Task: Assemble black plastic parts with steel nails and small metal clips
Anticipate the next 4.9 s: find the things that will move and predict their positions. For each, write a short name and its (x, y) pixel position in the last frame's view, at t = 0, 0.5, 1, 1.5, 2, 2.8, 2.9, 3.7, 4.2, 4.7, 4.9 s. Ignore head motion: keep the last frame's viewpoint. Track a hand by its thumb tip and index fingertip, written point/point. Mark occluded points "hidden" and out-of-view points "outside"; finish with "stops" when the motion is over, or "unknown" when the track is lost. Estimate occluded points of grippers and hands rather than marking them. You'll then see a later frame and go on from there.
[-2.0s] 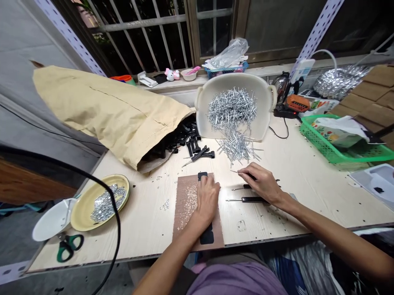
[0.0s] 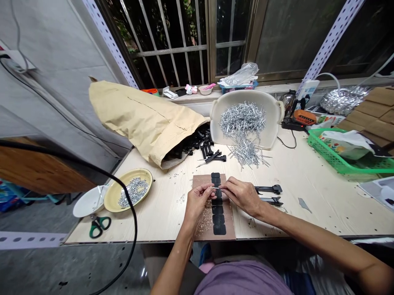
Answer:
black plastic part with steel nail: (230, 191) (228, 191) (225, 189) (225, 189) (225, 190) (237, 187) (237, 187) (232, 195) (236, 208) (236, 206) (247, 199)
left hand: (214, 188)/(214, 185) (212, 186)/(212, 184) (211, 186)/(210, 183) (210, 185)/(209, 182) (212, 186)/(211, 183) (205, 189)/(203, 184) stops
right hand: (224, 190)/(220, 188) (221, 189)/(219, 187) (220, 188)/(217, 187) (218, 186)/(216, 187) (219, 187)/(218, 191) (227, 187)/(228, 189) (227, 193)/(228, 195) (224, 197)/(228, 199) (228, 209)/(230, 213) (226, 213)/(231, 215) (241, 203)/(242, 206)

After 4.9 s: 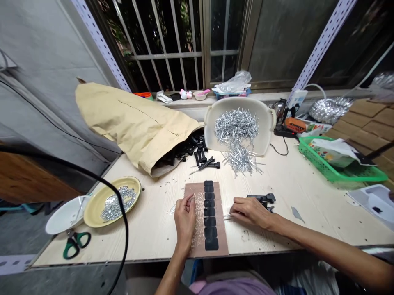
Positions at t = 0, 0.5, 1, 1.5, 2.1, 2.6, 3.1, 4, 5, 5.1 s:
black plastic part with steel nail: (241, 209) (244, 191) stops
black plastic part with steel nail: (206, 165) (205, 165) (215, 169) (207, 192) (234, 234) (238, 214) (218, 214) (226, 217) (231, 217) (231, 217)
left hand: (195, 199)/(194, 194) (177, 201)/(178, 194) (163, 196)/(167, 194) (168, 188)/(169, 191) (208, 218)/(207, 215) (218, 205)/(216, 204) (201, 207)/(202, 207) (204, 211)/(202, 214) (209, 210)/(208, 217) (209, 210)/(209, 218)
right hand: (235, 214)/(236, 217) (198, 172)/(197, 172) (213, 170)/(210, 168) (207, 193)/(199, 184) (227, 228)/(213, 217) (233, 214)/(222, 204) (217, 214)/(206, 206) (218, 216)/(213, 213) (219, 214)/(218, 213) (219, 215)/(218, 213)

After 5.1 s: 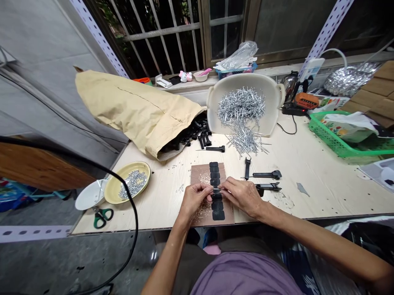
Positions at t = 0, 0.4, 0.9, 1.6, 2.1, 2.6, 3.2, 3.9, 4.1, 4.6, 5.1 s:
left hand: (213, 186)/(213, 193) (212, 184)/(213, 185) (211, 183)/(211, 189) (213, 183)/(213, 190) (214, 185)/(213, 191) (215, 185)/(214, 192) (216, 186)/(214, 194) (217, 185)/(216, 189) stops

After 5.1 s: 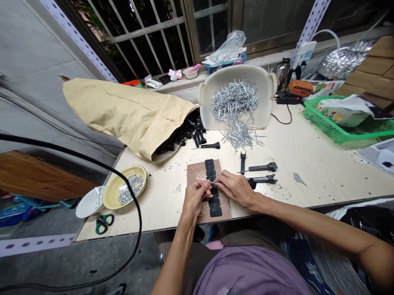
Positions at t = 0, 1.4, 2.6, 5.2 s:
black plastic part with steel nail: (229, 184) (222, 184) (225, 231) (231, 206)
left hand: (211, 182)/(210, 185) (204, 181)/(205, 186) (199, 229)/(203, 227) (214, 205)/(216, 205)
right hand: (218, 183)/(217, 184) (210, 182)/(209, 184) (207, 239)/(210, 223) (223, 208)/(225, 205)

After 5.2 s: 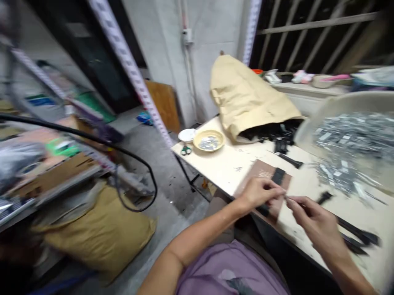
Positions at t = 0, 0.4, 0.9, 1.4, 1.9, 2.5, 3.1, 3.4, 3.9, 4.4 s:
black plastic part with steel nail: (303, 208) (310, 199) (296, 190) (289, 186) (283, 185) (291, 188) (293, 192) (299, 188) (301, 182) (301, 178)
left hand: (290, 193)/(286, 196) (292, 181)/(291, 188) (282, 174)/(276, 183) (276, 172)/(272, 178) (269, 167)/(265, 178) (274, 170)/(270, 178) (278, 175)/(272, 183) (269, 171)/(269, 167) (267, 182)/(268, 170) (266, 180)/(267, 170)
right hand: (291, 204)/(289, 204) (299, 191)/(295, 195) (288, 184)/(282, 185) (281, 181)/(276, 181) (278, 176)/(271, 177) (282, 183)/(276, 179) (287, 187)/(281, 184) (295, 183)/(289, 182) (292, 176)/(289, 177) (291, 171)/(288, 173)

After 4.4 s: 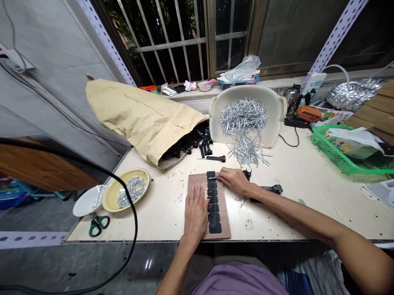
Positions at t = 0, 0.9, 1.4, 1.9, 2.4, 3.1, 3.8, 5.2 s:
black plastic part with steel nail: (229, 178) (238, 179) (233, 188) (232, 198) (234, 198) (234, 203) (233, 197) (226, 195)
left hand: (207, 200)/(204, 188) (208, 201)/(206, 188) (208, 202)/(205, 189) (206, 202)/(206, 188) (206, 202)/(206, 189) (207, 201)/(207, 188) (214, 197)/(213, 202) (207, 190)/(207, 199)
right hand: (220, 177)/(220, 178) (229, 178)/(227, 180) (225, 188)/(224, 191) (225, 191)/(225, 197) (226, 196)/(227, 202) (225, 206)/(227, 209) (225, 198)/(222, 197) (220, 195)/(217, 195)

